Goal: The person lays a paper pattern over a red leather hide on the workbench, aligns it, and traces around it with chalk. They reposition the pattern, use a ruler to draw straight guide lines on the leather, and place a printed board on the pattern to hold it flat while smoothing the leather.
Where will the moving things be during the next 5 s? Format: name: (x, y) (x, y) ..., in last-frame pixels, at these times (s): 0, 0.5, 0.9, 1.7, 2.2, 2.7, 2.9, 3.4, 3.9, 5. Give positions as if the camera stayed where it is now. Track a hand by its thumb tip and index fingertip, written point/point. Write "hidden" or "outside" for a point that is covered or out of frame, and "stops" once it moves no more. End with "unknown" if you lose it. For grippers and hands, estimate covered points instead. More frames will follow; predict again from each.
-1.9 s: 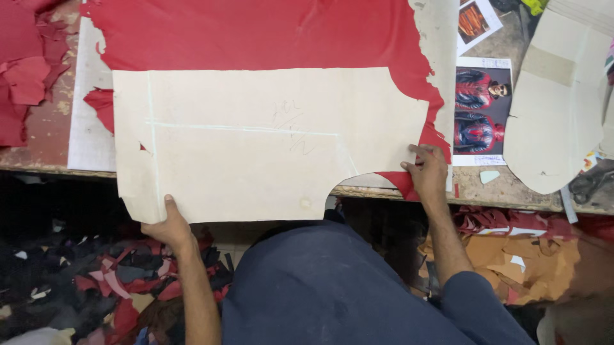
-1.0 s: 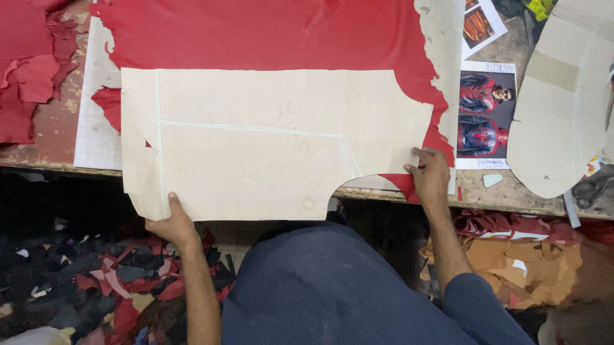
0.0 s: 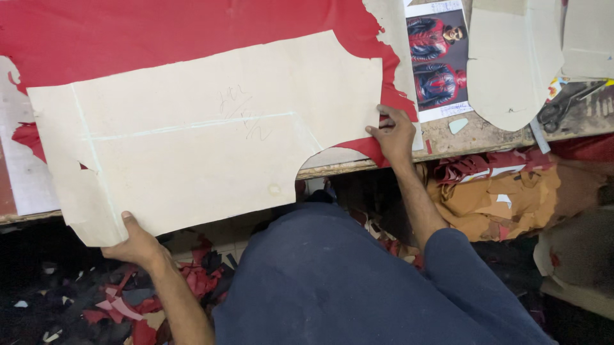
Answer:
cream paper jacket body pattern: (203, 137) (205, 131) (205, 131) (212, 131) (213, 132) (209, 131) (207, 132) (210, 131) (214, 129) (214, 127)
left hand: (129, 214)/(110, 212) (130, 210)/(112, 207) (131, 210)/(112, 208) (134, 207)/(116, 205) (134, 209)/(92, 226) (151, 130)/(113, 116) (231, 125)/(205, 100) (301, 126)/(284, 95) (312, 107)/(301, 87) (350, 110)/(359, 73)
right hand: (368, 129)/(379, 107) (366, 124)/(376, 102) (367, 124)/(375, 101) (369, 126)/(375, 100) (370, 125)/(375, 99) (369, 124)/(376, 98) (368, 125)/(374, 99) (361, 126)/(368, 101) (359, 120)/(365, 98) (442, 122)/(434, 102)

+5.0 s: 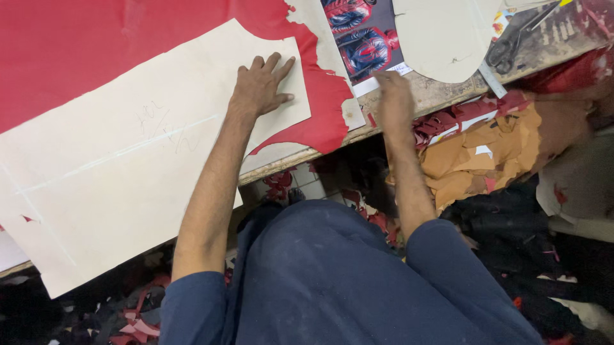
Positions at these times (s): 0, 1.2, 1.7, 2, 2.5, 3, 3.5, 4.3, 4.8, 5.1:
pale blue tailor's chalk: hidden (318, 99) (308, 75) (298, 30) (323, 161) (301, 143) (259, 142) (300, 125) (320, 119) (310, 124)
left hand: (292, 99)/(291, 58) (304, 116)/(295, 48) (306, 117)/(296, 46) (309, 117)/(298, 47) (309, 116)/(298, 46) (298, 110)/(300, 54) (279, 112)/(299, 63) (275, 114)/(293, 67) stops
right hand: (388, 90)/(374, 70) (318, 107)/(322, 88) (309, 85)/(313, 60) (297, 36)/(301, 9) (329, 166)/(330, 149) (315, 140)/(309, 133) (274, 138)/(263, 133) (315, 125)/(303, 118) (335, 119)/(326, 110) (324, 122)/(313, 114)

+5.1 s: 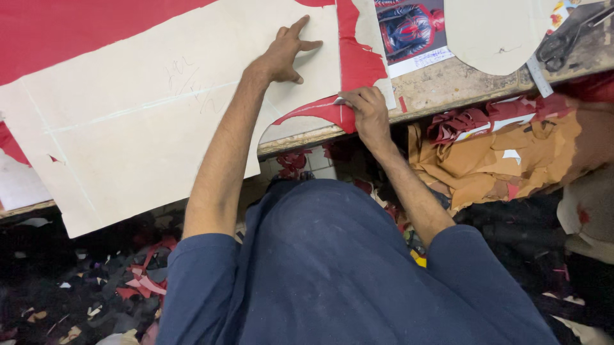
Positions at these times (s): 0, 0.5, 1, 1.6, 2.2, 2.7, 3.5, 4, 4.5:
pale blue tailor's chalk: (339, 101) (305, 107) (287, 111) (329, 5) outside outside (218, 1) (84, 49) (12, 58)
left hand: (300, 89)/(325, 42) (301, 89)/(327, 41) (300, 90)/(326, 41) (317, 56)/(341, 27) (328, 61)/(335, 47) (320, 59)/(337, 35) (208, 89)/(158, 61) (213, 84)/(171, 66) (216, 83)/(165, 63)
right hand: (351, 103)/(341, 93) (318, 108)/(306, 101) (304, 111)/(289, 103) outside outside outside outside (82, 44)/(80, 40) (8, 52)/outside

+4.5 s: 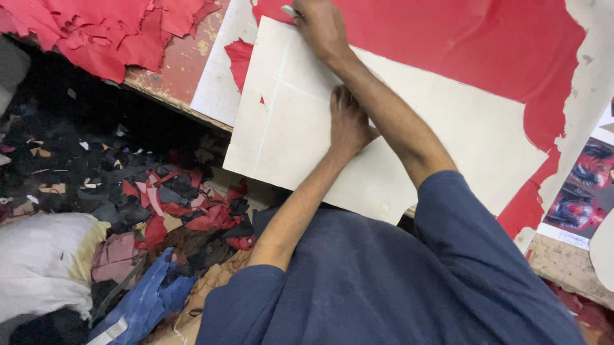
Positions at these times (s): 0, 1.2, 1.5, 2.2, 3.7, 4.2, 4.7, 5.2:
cream paper jacket body pattern: (374, 132) (374, 132) (374, 132) (360, 130) (397, 150) (396, 151) (382, 141) (382, 140)
pale blue tailor's chalk: (289, 11) (326, 122) (308, 51) (309, 44) (346, 206) (344, 210) (289, 91) (301, 64)
left hand: (388, 128)/(368, 87) (291, 57)/(294, 23) (297, 70)/(297, 38) (299, 72)/(300, 43) (332, 117)/(338, 81) (326, 112)/(336, 78) (313, 48)/(329, 55) (320, 52)/(332, 57)
right hand: (291, 6)/outside (326, 129)/(333, 113) (307, 56)/(316, 44) (308, 45)/(317, 32) (344, 208)/(350, 207) (347, 211)/(353, 213) (287, 95)/(298, 81) (299, 63)/(308, 53)

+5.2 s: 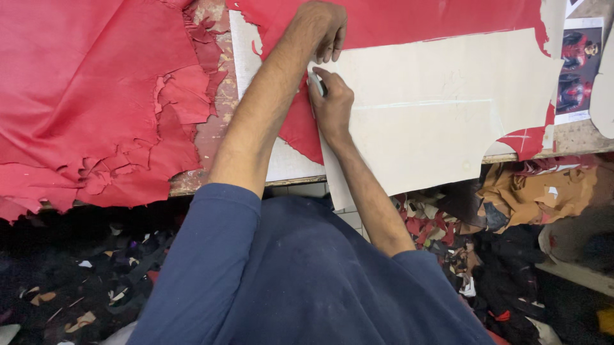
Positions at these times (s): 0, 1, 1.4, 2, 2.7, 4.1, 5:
cream paper jacket body pattern: (432, 115) (428, 116) (404, 111) (378, 65) (373, 106) (414, 127) (421, 122)
pale blue tailor's chalk: (315, 80) (353, 173) (378, 186) (300, 171) (447, 154) (469, 148) (480, 144)
left hand: (319, 58)/(332, 59) (317, 55)/(327, 56) (312, 117)/(304, 87) (256, 92)/(247, 66) (257, 142)/(248, 121) (255, 163)/(244, 143) (260, 162)/(250, 145)
right hand: (312, 81)/(317, 67) (355, 178)/(362, 167) (384, 188)/(382, 183) (304, 169)/(297, 165) (447, 156)/(452, 149) (472, 149)/(483, 132) (485, 141)/(493, 124)

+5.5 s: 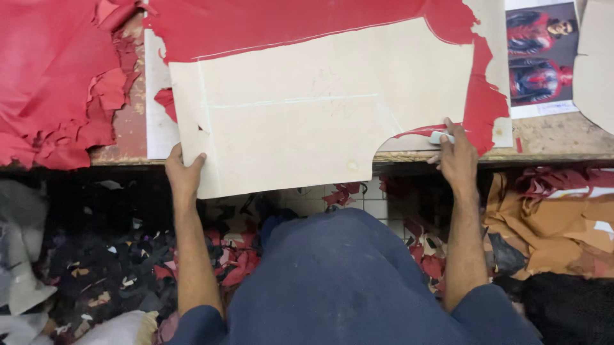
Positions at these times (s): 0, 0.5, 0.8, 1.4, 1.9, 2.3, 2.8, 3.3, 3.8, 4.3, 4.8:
cream paper jacket body pattern: (312, 107) (312, 108) (309, 107) (300, 110) (300, 110) (302, 110) (301, 109) (298, 110) (149, 75) (147, 89) (149, 93)
pale blue tailor's chalk: (439, 138) (440, 138) (437, 139) (429, 141) (406, 133) (420, 137) (421, 156) (429, 144) (401, 124) (397, 118) (384, 93)
left hand: (204, 155)/(194, 143) (206, 152)/(194, 139) (204, 153)/(192, 141) (200, 153)/(185, 142) (200, 154)/(186, 143) (200, 154)/(184, 142) (198, 152)/(185, 140) (186, 148)/(178, 135) (111, 158)/(86, 149) (131, 171)/(106, 163) (126, 177)/(100, 165)
right hand: (442, 136)/(447, 122) (443, 135)/(448, 122) (441, 138)/(447, 120) (433, 139)/(438, 134) (408, 132)/(412, 127) (423, 138)/(427, 131) (426, 157)/(426, 154) (432, 146)/(439, 141) (404, 130)/(411, 116) (397, 123)/(403, 110) (384, 99)/(390, 84)

